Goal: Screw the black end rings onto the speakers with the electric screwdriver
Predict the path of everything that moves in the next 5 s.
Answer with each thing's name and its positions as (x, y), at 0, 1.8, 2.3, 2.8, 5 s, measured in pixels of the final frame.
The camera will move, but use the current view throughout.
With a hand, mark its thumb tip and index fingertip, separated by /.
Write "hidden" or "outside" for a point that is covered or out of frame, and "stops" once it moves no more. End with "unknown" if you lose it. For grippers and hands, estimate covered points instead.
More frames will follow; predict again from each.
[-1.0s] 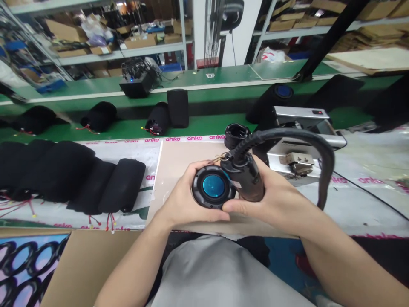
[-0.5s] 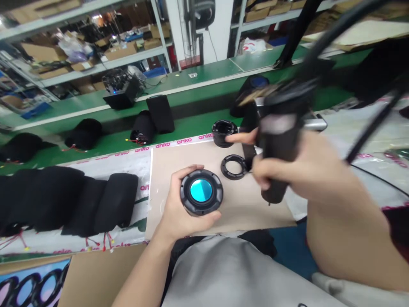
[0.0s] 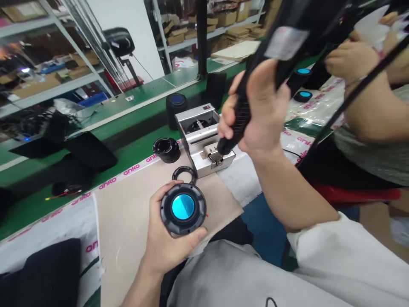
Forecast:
left hand: (204, 226)/(171, 187) (210, 219)/(177, 182) (211, 221)/(177, 182) (208, 216)/(176, 183) (211, 231)/(176, 177)

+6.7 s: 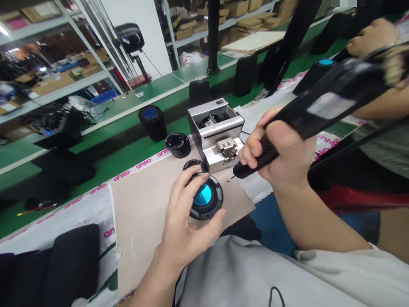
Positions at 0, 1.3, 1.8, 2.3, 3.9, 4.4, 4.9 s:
black electric screwdriver: (307, 115) hidden hidden hidden hidden hidden (223, 45)
black cylindrical speaker: (204, 197) (205, 185) (207, 185) (210, 183) (110, 154) stops
black cylindrical speaker: (67, 166) (67, 166) (67, 166) (67, 166) (67, 166) (73, 178) (83, 197)
black end ring: (204, 196) (199, 189) (199, 192) (199, 191) hidden hidden hidden
left hand: (219, 208)/(209, 176) (216, 191)/(218, 192) (219, 194)/(208, 176) (215, 193)/(176, 169) (87, 141)/(76, 143) unknown

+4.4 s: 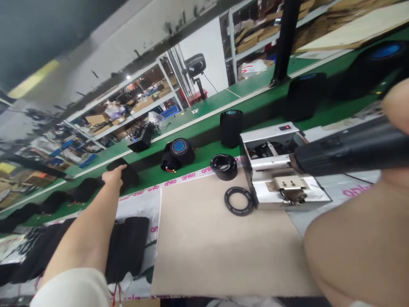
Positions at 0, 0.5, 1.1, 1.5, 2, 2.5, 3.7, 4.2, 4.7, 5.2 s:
black electric screwdriver: hidden (291, 123) (231, 195) (237, 195) (196, 219) (209, 220) (207, 235) (207, 233) (207, 236) (206, 239)
black cylindrical speaker: (135, 189) (153, 207) (191, 230) (188, 233) (185, 233) (186, 244) (184, 251) (183, 249) (176, 250) (183, 248)
black end ring: (239, 200) (239, 200) (230, 204) (227, 207) (181, 231) (185, 243) (183, 251) (181, 248) (174, 249) (180, 248)

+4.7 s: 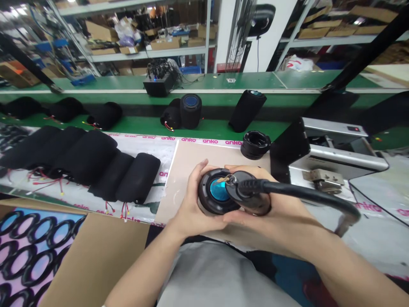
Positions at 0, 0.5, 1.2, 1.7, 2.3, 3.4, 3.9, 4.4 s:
black electric screwdriver: (262, 190) (261, 192) (252, 183) (260, 175) hidden hidden outside hidden
black cylindrical speaker: (219, 192) (222, 193) (221, 191) (220, 189) (265, 192) (286, 193) (283, 193) (282, 193)
black end ring: (219, 190) (222, 192) (221, 190) (220, 188) (265, 191) (287, 193) (284, 192) (283, 193)
left hand: (234, 222)/(207, 160) (244, 226)/(208, 166) (240, 221)/(219, 168) (242, 217)/(215, 165) (284, 214)/(260, 168) (315, 223)/(282, 170) (308, 223)/(281, 169) (305, 221)/(278, 169)

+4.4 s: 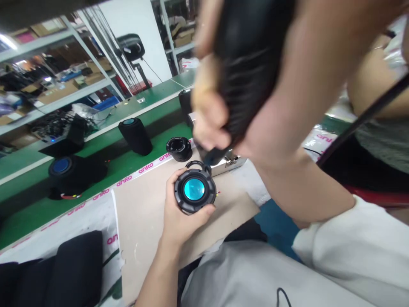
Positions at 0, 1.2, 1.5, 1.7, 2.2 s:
black end ring: (195, 190) (194, 187) (191, 187) (187, 195) (192, 187)

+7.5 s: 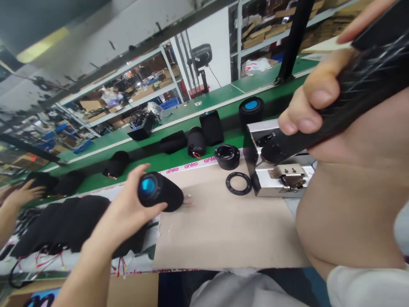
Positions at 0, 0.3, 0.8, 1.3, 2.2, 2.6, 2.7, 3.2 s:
black electric screwdriver: (345, 98) (242, 162) (231, 195) (249, 198) (240, 194) (222, 193) (223, 195) (220, 194)
black cylindrical speaker: (160, 191) (180, 200) (183, 206) (180, 213) (183, 215) (195, 215) stops
black end ring: (238, 183) (238, 183) (238, 183) (238, 183) (230, 199) (198, 202) (200, 203) (193, 212)
left hand: (164, 197)/(148, 164) (196, 210)/(161, 179) (195, 221)/(171, 190) (195, 230)/(173, 191) (197, 236)/(175, 192) (214, 238)/(187, 194) (216, 239)/(187, 194) (216, 236)/(181, 189)
right hand: outside/(324, 45) (217, 168)/(229, 159) (236, 207)/(225, 189) (245, 218)/(245, 196) (235, 210)/(234, 184) (209, 220)/(204, 185) (209, 222)/(203, 185) (203, 231)/(197, 178)

